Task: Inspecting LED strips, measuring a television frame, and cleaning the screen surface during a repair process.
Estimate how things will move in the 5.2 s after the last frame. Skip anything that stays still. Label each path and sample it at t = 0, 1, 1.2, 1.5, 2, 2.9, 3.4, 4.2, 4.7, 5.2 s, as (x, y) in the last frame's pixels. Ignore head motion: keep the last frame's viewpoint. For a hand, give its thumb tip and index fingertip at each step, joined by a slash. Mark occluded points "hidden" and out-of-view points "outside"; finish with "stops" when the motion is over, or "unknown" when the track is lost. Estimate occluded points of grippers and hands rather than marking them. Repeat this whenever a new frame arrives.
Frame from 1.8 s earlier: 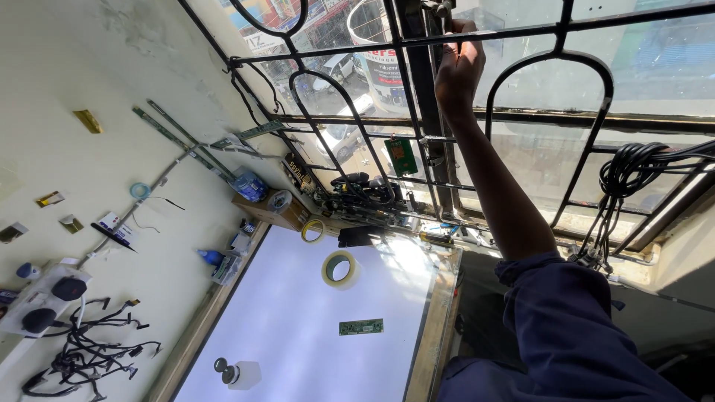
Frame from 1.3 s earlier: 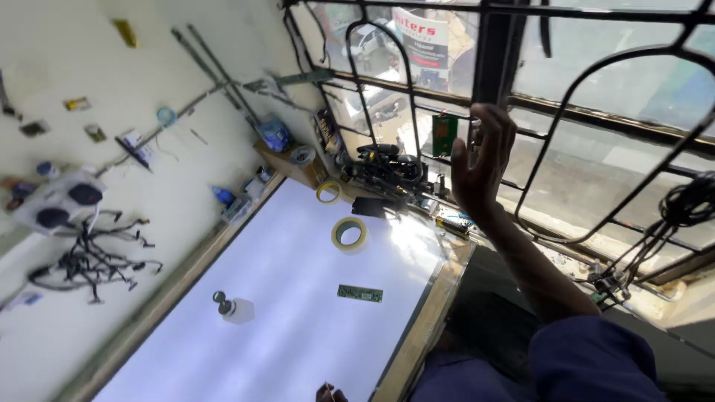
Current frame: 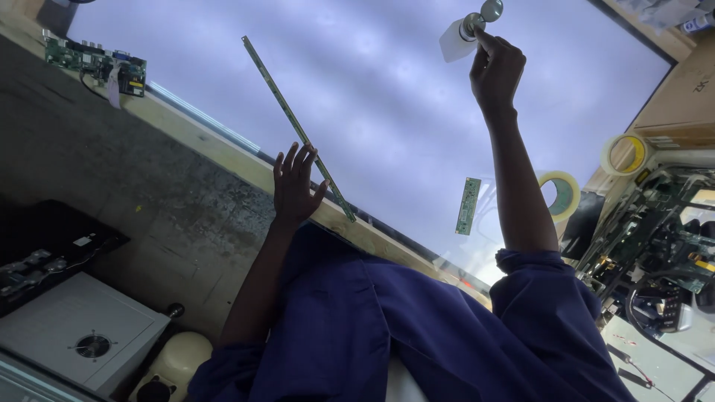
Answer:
long narrow green circuit strip: (299, 130) (322, 177) (321, 178) (323, 177) (323, 179) (320, 175) (321, 177) (320, 176) stops
right hand: (484, 41)/(473, 25) (356, 219)/(343, 209) (360, 221)/(341, 207) (360, 217)/(343, 204) (356, 214)/(340, 200) (362, 225)/(348, 211) (362, 225)/(345, 211) (356, 216)/(340, 200) (360, 224)/(345, 210) (362, 227)/(348, 212)

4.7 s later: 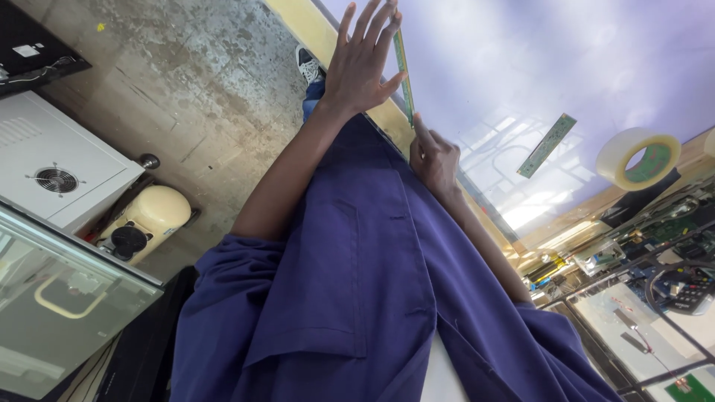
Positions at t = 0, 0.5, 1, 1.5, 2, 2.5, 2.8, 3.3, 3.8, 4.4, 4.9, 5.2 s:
long narrow green circuit strip: (400, 50) (401, 53) (384, 15) outside outside outside outside outside outside outside outside outside
cotton swab: hidden hidden (416, 42) outside outside outside hidden hidden hidden hidden hidden hidden
left hand: (411, 73)/(402, 17) (415, 71)/(403, 16) (405, 78)/(397, 21) outside outside outside outside outside outside outside outside outside
right hand: (424, 139)/(415, 116) (423, 142)/(418, 119) (422, 61)/(416, 29) outside outside outside outside outside outside outside outside outside

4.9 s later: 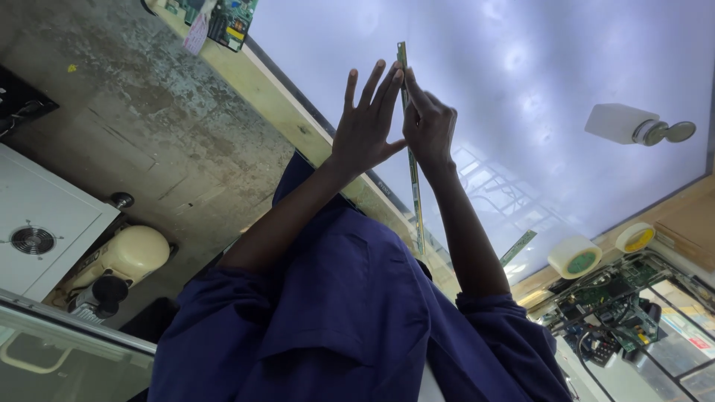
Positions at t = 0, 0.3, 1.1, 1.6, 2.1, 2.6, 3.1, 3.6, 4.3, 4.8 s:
right hand: (420, 98)/(408, 69) (420, 108)/(409, 79) (420, 107)/(409, 78) (420, 96)/(408, 66) (424, 107)/(412, 79) (423, 102)/(411, 75) (424, 109)/(414, 83) (418, 104)/(417, 89) (416, 92)/(407, 85) (417, 91)/(408, 83)

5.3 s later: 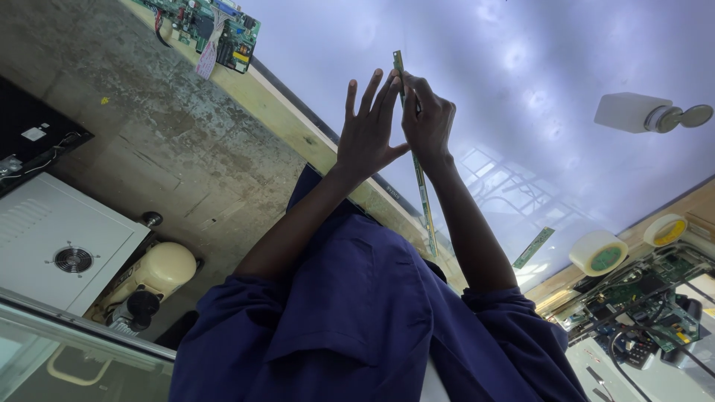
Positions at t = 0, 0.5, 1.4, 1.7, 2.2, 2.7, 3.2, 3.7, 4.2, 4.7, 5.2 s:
long narrow green circuit strip: (417, 156) (432, 177) (438, 175) (436, 174) (427, 167) (417, 162) stops
cotton swab: (480, 120) (547, 140) (679, 142) (665, 139) (597, 112) (414, 111) (412, 102) hidden hidden hidden hidden
left hand: (421, 143)/(398, 80) (428, 153)/(412, 83) (430, 154)/(416, 86) (428, 154)/(415, 85) (423, 150)/(406, 81) (418, 141)/(395, 76) stops
right hand: (410, 87)/(402, 84) (548, 146)/(549, 144) (678, 152)/(681, 147) (659, 146)/(662, 139) (591, 130)/(593, 120) (416, 111)/(411, 104) (412, 104)/(407, 97) (410, 97)/(405, 90) (411, 94)/(406, 88) (412, 99)/(406, 94) (412, 107)/(407, 99)

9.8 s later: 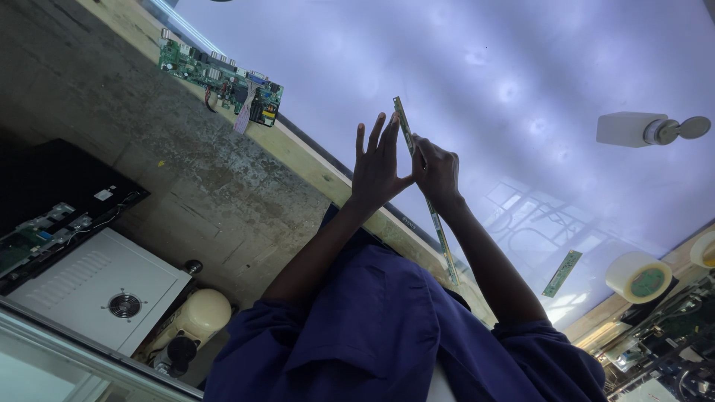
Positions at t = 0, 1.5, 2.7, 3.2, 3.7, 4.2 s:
long narrow green circuit strip: (427, 192) (494, 237) (566, 282) (493, 230) (360, 283) (262, 342)
cotton swab: hidden (536, 258) hidden (456, 269) (367, 326) (277, 378)
small rectangular green circuit board: (562, 274) (608, 303) (665, 367) hidden hidden hidden
wide roll of clear tape with green core: (639, 277) (639, 277) (645, 278) (691, 330) hidden hidden
left hand: (425, 170)/(399, 117) (456, 249)/(455, 242) (540, 259)/(536, 261) (453, 279)/(447, 281) (367, 337)/(367, 330) (278, 384)/(283, 388)
right hand: (415, 142)/(410, 136) (571, 292)/(582, 296) (633, 317)/(661, 316) (676, 350)/(691, 341) (385, 352)/(378, 321) (406, 306)/(405, 303)

